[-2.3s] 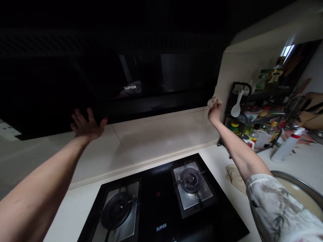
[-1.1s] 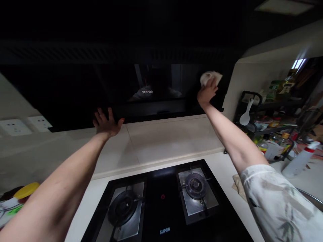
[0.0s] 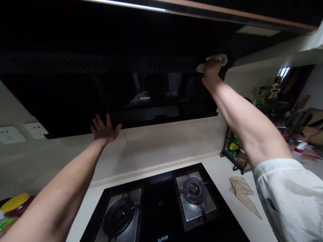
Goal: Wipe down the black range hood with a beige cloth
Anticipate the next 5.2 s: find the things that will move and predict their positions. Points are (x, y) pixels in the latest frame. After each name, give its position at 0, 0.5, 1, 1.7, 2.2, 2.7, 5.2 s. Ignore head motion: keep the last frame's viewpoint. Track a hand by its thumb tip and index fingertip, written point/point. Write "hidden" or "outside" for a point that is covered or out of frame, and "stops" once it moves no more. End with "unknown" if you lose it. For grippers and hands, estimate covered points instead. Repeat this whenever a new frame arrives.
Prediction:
beige cloth: hidden (209, 48) (176, 49) (136, 60) (169, 60) (168, 60) hidden

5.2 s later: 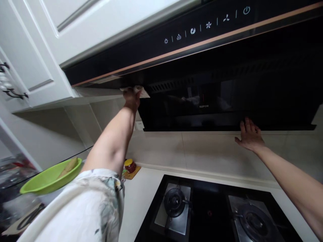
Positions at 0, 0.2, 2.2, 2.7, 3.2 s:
beige cloth: hidden (158, 86) (262, 33) (110, 66) hidden

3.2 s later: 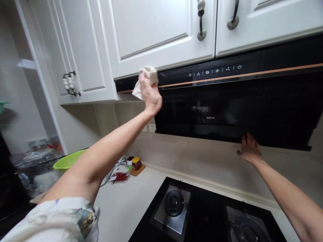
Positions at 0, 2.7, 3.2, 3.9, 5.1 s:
beige cloth: hidden hidden hidden (199, 84) (155, 121)
right hand: (238, 150)/(242, 136) (241, 150)/(245, 137) (240, 150)/(246, 137) (241, 149)/(247, 137) (241, 148)/(249, 137)

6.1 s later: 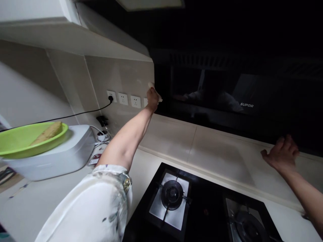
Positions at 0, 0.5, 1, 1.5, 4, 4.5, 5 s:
beige cloth: (155, 93) (215, 91) (184, 91) (161, 102) hidden (226, 127) (205, 118)
left hand: (152, 85)/(156, 86) (217, 101)/(222, 89) (189, 98)/(189, 90) (167, 107)/(161, 100) unknown

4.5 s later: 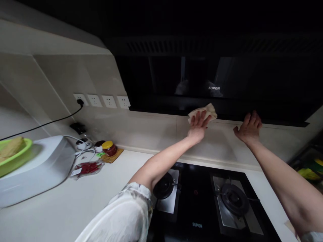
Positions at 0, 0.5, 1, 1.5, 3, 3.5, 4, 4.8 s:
beige cloth: (203, 113) (183, 108) (139, 105) (216, 113) hidden hidden (131, 104) (140, 99)
left hand: (203, 127)/(208, 116) (184, 123)/(190, 113) (155, 115)/(145, 106) (215, 130)/(223, 119) unknown

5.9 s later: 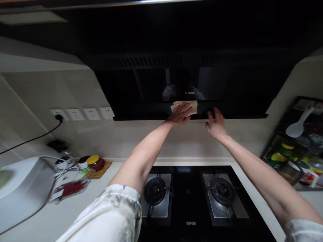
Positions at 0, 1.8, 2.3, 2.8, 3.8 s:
beige cloth: (185, 108) (193, 102) (197, 107) (200, 112) (228, 116)
left hand: (191, 116)/(194, 108) (158, 114)/(147, 105) stops
right hand: (205, 123)/(206, 111) (190, 104)/(192, 99) unknown

